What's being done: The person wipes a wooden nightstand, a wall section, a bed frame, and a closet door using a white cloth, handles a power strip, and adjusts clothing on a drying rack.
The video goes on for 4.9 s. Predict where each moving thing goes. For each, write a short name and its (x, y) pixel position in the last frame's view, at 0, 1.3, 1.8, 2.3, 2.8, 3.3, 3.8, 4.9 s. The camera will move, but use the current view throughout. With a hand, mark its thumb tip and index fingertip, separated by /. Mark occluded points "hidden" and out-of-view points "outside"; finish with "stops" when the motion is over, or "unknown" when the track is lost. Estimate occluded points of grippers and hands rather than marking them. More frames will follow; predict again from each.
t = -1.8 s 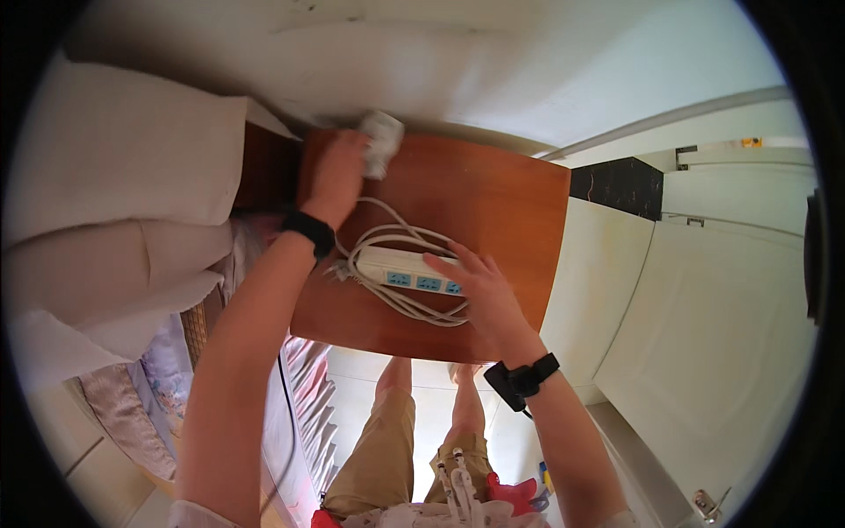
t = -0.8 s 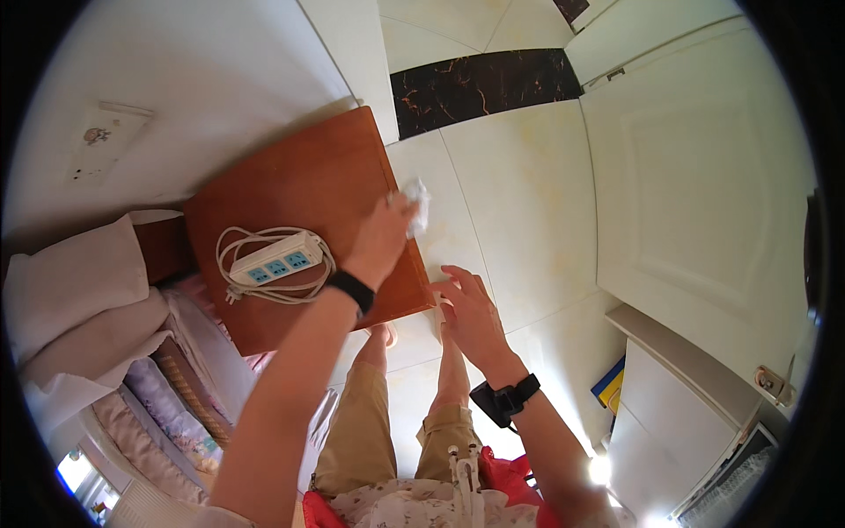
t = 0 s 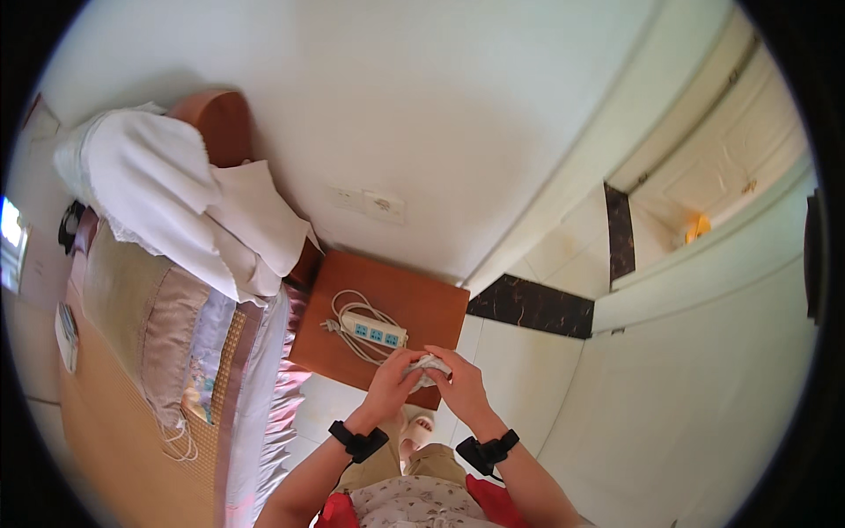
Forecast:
white cloth: (428, 368) (327, 194) (350, 187) (419, 212) (317, 182) (440, 237) (236, 110) (238, 113)
left hand: (410, 377)/(414, 360) (329, 202)/(316, 205) (354, 202)/(346, 198) (414, 231)/(403, 211) (324, 200)/(312, 190) (435, 247)/(421, 234) (189, 142)/(178, 119) (120, 141)/(118, 118)
right hand: (417, 376)/(418, 357) (482, 280)/(470, 276) (479, 283)/(469, 281) (481, 277)/(471, 276) (482, 284)/(474, 284) (474, 269)/(453, 245) (248, 141)/(221, 112) (242, 108)/(244, 109)

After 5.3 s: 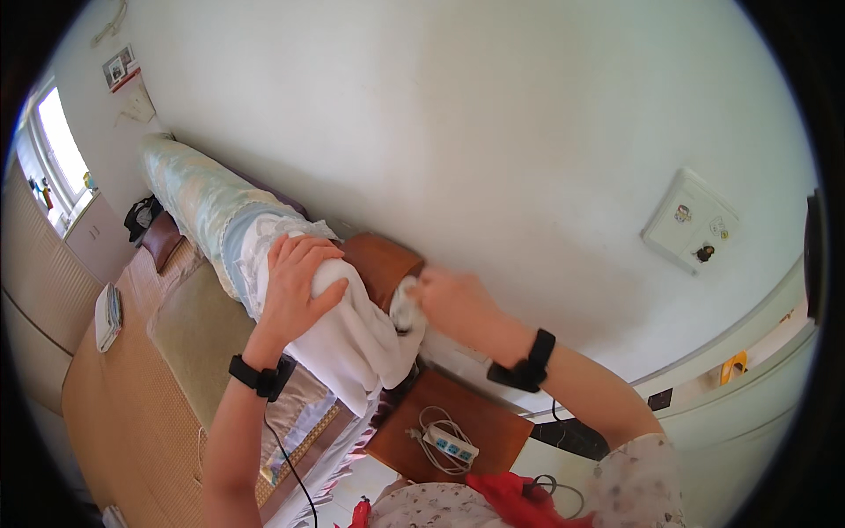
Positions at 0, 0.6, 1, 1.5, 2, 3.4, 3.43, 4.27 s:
white cloth: (405, 304) (372, 285) (346, 237) (414, 275) (445, 383) (654, 394) (652, 393) (735, 317)
left hand: (328, 291)/(327, 264) (330, 297)/(327, 270) (331, 295)/(328, 266) (328, 291)/(325, 267) (330, 289)/(331, 266) (639, 395)/(654, 387) (637, 398)/(650, 388) (728, 328)/(738, 318)
right hand: (414, 303)/(403, 295) (366, 310)/(356, 304) (352, 244)/(352, 246) (423, 274)/(422, 273) (442, 367)/(438, 362) (685, 401)/(683, 400) (686, 401)/(684, 399) (714, 361)/(719, 356)

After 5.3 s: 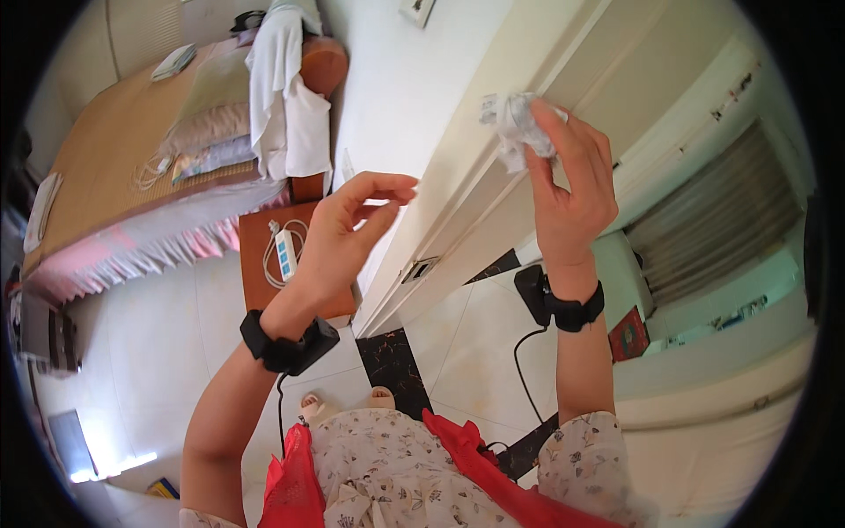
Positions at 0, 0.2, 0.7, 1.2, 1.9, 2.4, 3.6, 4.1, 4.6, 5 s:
white cloth: (516, 127) (467, 205) (552, 177) (525, 233) (289, 364) (131, 356) hidden hidden hidden hidden
left hand: (384, 220)/(400, 200) (365, 254)/(375, 242) (381, 267)/(382, 240) (394, 300)/(399, 275) (214, 451)/(208, 437) (150, 491)/(146, 485) unknown
right hand: (506, 171)/(501, 133) (480, 223)/(465, 205) (539, 204)/(536, 186) (520, 253)/(517, 241) (294, 375)/(276, 367) (137, 362)/(125, 359) unknown

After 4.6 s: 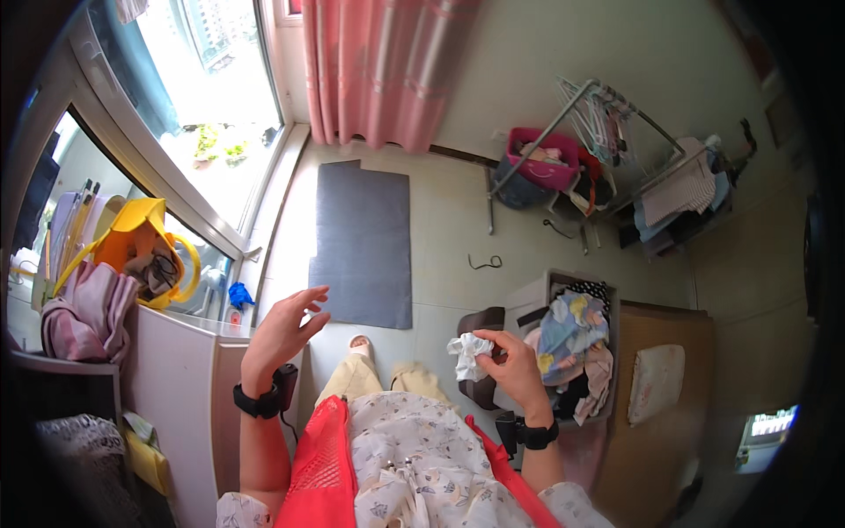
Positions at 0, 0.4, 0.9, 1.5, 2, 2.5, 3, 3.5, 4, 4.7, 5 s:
white cloth: (470, 355) (441, 267) (444, 240) (548, 257) (544, 244) (502, 218) (463, 253) (492, 237) (533, 233) (559, 253) (555, 249)
thin black strap: (487, 263) (487, 263) (487, 263) (487, 263) (487, 263) (487, 263) (468, 239) (513, 217) (552, 170) hidden hidden
left hand: (318, 322)/(318, 292) (272, 236)/(272, 205) (311, 202)/(315, 178) (501, 178)/(506, 176) (509, 191)/(509, 196) (471, 214)/(472, 216) (466, 237)/(470, 241) (491, 209)/(490, 212) (527, 157)/(523, 157) (510, 230)/(509, 233) (508, 264)/(509, 268)
right hand: (470, 361)/(469, 340) (442, 274)/(437, 252) (443, 242)/(439, 226) (544, 257)/(550, 249) (540, 241)/(546, 243) (499, 214)/(504, 221) (462, 249)/(466, 258) (489, 232)/(494, 241) (529, 230)/(537, 239) (560, 251)/(560, 258) (545, 241)/(556, 251)

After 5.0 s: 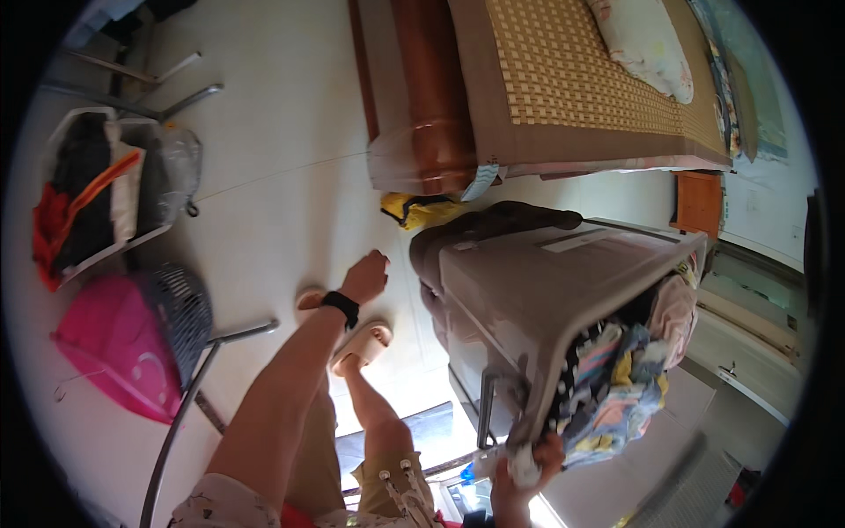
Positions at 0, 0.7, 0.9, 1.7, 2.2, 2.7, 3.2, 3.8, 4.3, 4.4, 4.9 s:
white cloth: (515, 463) (495, 457) (490, 455) (622, 480) (537, 416) (622, 428) (416, 138) (446, 17) outside outside outside
yellow and navy garment: (417, 210) (412, 216) (379, 210) (736, 433) (645, 425) stops
left hand: (373, 280)/(375, 269) (396, 232)/(396, 228) (356, 250)/(364, 241) outside/(677, 518) (536, 470)/(548, 432) (608, 477)/(595, 432) (394, 155)/(356, 96) (432, 22)/(406, 27) outside outside outside
right hand: (484, 460)/(515, 458) (470, 410)/(499, 402) (451, 424)/(484, 413) (617, 480)/(626, 463) (510, 426)/(520, 393) (588, 432)/(603, 376) (409, 181)/(410, 131) (445, 63)/(454, 38) (533, 94)/(515, 23) (535, 91)/(515, 22) (526, 78)/(505, 6)

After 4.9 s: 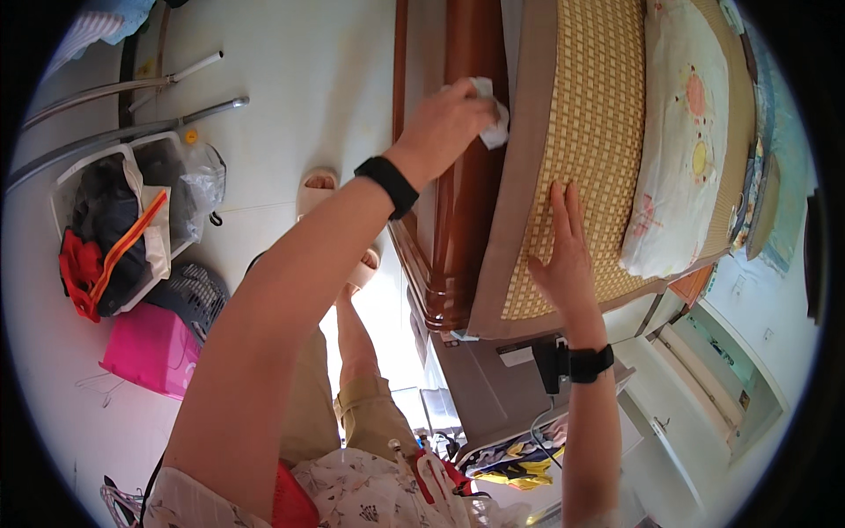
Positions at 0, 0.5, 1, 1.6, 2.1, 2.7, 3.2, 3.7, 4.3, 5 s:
white cloth: (488, 115) (484, 217) (461, 284) (483, 260) (474, 216) (489, 93) outside outside hidden hidden
left hand: (461, 137)/(481, 133) (457, 263)/(466, 258) (433, 302)/(455, 293) (450, 292)/(463, 283) (446, 238)/(447, 224) (474, 115)/(489, 104) outside outside unknown
right hand: (530, 262)/(547, 191) (528, 268)/(547, 197) (529, 265)/(546, 192) (533, 267)/(549, 196) (545, 226)/(553, 157) (528, 155)/(547, 86) (544, 159)/(545, 97) unknown

